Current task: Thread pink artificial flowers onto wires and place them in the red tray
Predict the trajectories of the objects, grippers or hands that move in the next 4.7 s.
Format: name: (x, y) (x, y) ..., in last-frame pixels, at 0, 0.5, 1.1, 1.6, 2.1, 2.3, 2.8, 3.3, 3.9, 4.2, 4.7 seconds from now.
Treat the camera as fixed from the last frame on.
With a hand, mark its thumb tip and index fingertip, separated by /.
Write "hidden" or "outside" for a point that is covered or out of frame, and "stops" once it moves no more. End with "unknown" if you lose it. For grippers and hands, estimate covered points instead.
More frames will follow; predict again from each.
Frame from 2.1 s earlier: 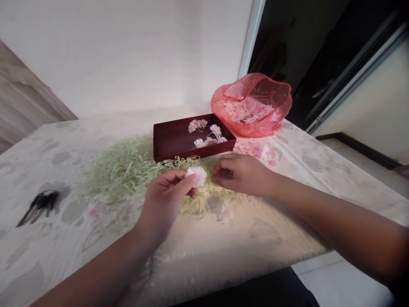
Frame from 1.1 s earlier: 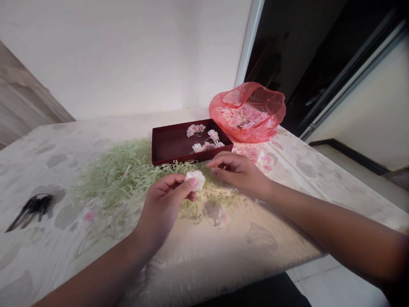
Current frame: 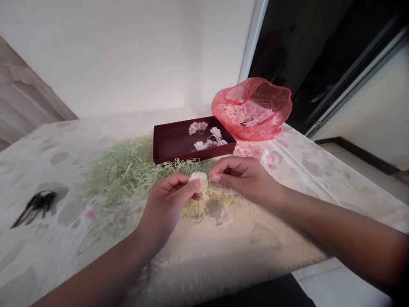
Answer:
pale pink artificial flower: (199, 182) (202, 184) (204, 186) (206, 186) (208, 187) (206, 185) (211, 185) (210, 186) (216, 177) (219, 175) (220, 180)
wire sprig with pink flowers: (225, 217) (225, 217) (225, 217) (225, 217) (225, 217) (225, 217) (225, 217) (225, 217) (225, 217) (225, 217) (220, 206)
left hand: (202, 180)/(199, 187) (206, 185)/(203, 192) (208, 187)/(204, 190) (209, 190)/(208, 194) (204, 187)/(207, 192) (204, 187)/(207, 192) (201, 190)/(204, 193) (198, 188)/(201, 190) (202, 200)/(203, 199) (219, 220)/(222, 222) (211, 191)/(210, 197)
right hand: (212, 178)/(211, 178) (208, 184)/(210, 186) (209, 188)/(212, 187) (213, 194)/(214, 193) (207, 188)/(211, 188) (208, 189)/(211, 186) (205, 197)/(210, 192) (208, 192)/(209, 194) (211, 179)/(218, 183) (213, 173)/(221, 181) (214, 181)/(223, 187)

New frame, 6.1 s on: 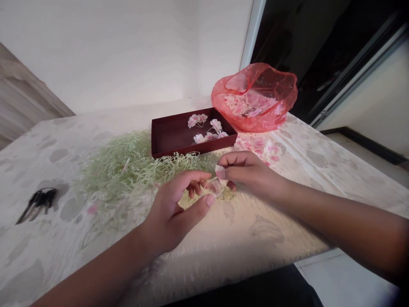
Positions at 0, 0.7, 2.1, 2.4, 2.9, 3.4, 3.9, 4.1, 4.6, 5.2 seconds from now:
wire sprig with pink flowers: (216, 188) (231, 223) (231, 215) stops
left hand: (209, 197)/(212, 179) (225, 219)/(234, 217) (221, 208)/(210, 217) (219, 213)/(217, 210) (206, 183)/(206, 181) (195, 178)/(194, 176) (194, 174)/(186, 170) (193, 176)/(186, 172) (194, 180)/(193, 175) (196, 185)/(201, 178)
right hand: (214, 175)/(225, 181) (220, 170)/(216, 169) (233, 149)/(231, 152) unknown

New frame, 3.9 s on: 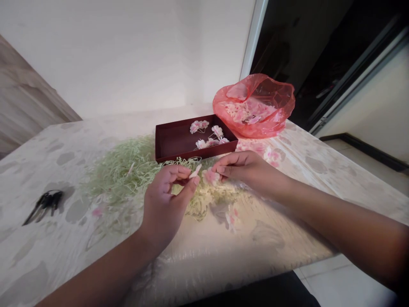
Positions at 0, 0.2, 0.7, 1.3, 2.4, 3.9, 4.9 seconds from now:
pink and white artificial flower: (210, 176) (206, 177) (208, 180) (209, 183) (210, 183) (199, 177) (205, 181)
left hand: (196, 178)/(189, 175) (195, 180)/(190, 176) (196, 184)/(196, 179) (199, 189)/(204, 182) (205, 186)/(203, 182) (204, 180)/(194, 172) (210, 186)/(198, 173)
right hand: (215, 170)/(212, 173) (215, 171)/(211, 173) (217, 172)/(212, 173) (215, 177)/(209, 179) (215, 175)/(212, 180) (211, 182)/(209, 176) (210, 187)/(213, 190)

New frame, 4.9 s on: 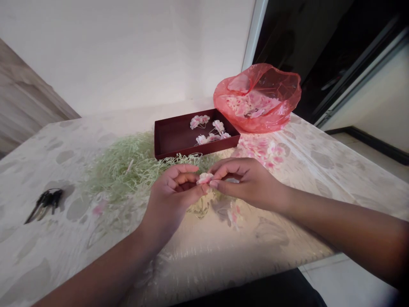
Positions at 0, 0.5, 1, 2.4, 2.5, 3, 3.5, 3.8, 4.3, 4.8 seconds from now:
wire sprig with pink flowers: (235, 215) (235, 215) (235, 215) (235, 215) (235, 215) (227, 202) (214, 203) (216, 198) (224, 206) (221, 206)
pink and white artificial flower: (205, 178) (209, 180) (211, 180) (218, 174) (217, 174) (219, 172) (219, 176) (220, 178) (222, 185) (218, 186)
left hand: (211, 184)/(198, 170) (211, 187)/(201, 176) (208, 181)/(208, 183) (213, 196)/(217, 194) (222, 207)/(225, 205) (214, 190)/(215, 191) (210, 184)/(212, 185) (212, 188)/(213, 190) (216, 194)/(218, 199) (212, 195)/(218, 202)
right hand: (211, 184)/(214, 187) (212, 185)/(216, 186) (211, 180)/(212, 183) (215, 184)/(218, 181) (215, 182)/(217, 180) (218, 179)/(220, 177) (218, 183)/(220, 182) (217, 184)/(220, 184) (219, 189)/(220, 191) (215, 190)/(216, 191)

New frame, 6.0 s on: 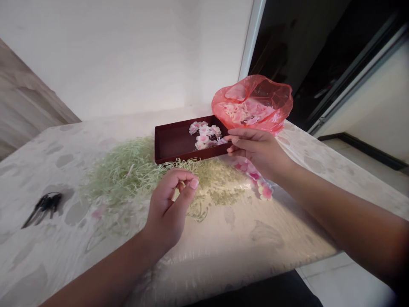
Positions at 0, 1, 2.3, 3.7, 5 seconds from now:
pink and white artificial flower: hidden hidden (222, 156) (204, 183) (189, 174)
left hand: (194, 181)/(196, 184) (197, 186)/(201, 190) (201, 186)/(203, 187) (210, 185)/(210, 185) (189, 174)/(189, 174)
right hand: (231, 139)/(230, 133) (235, 162)/(244, 163) (224, 154)/(225, 159) (211, 186)/(210, 189) (208, 188)/(210, 189)

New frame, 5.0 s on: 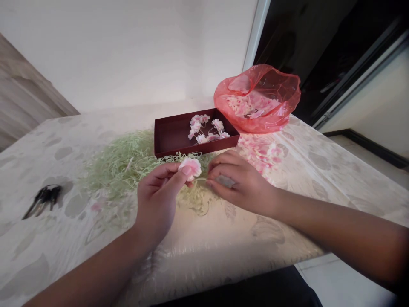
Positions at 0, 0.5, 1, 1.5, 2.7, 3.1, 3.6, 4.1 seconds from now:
pink and white artificial flower: (190, 168) (182, 164) (190, 169) (193, 170) (197, 174) (200, 175) (200, 172) (202, 174)
short thin wire: hidden hidden hidden hidden hidden (210, 166) (216, 168) (212, 176)
left hand: (189, 168)/(190, 167) (183, 164)/(183, 164) (189, 169)/(188, 169) (193, 173)/(193, 172) (196, 176)/(196, 173) (201, 176)/(201, 175) (204, 172)/(204, 173) (206, 174)/(206, 180)
right hand: (209, 183)/(211, 184) (223, 201)/(227, 206) (226, 201)/(225, 204) (216, 189)/(212, 190) (215, 201)/(215, 202) (219, 174)/(210, 171) (216, 173)/(221, 173) (216, 183)/(216, 178)

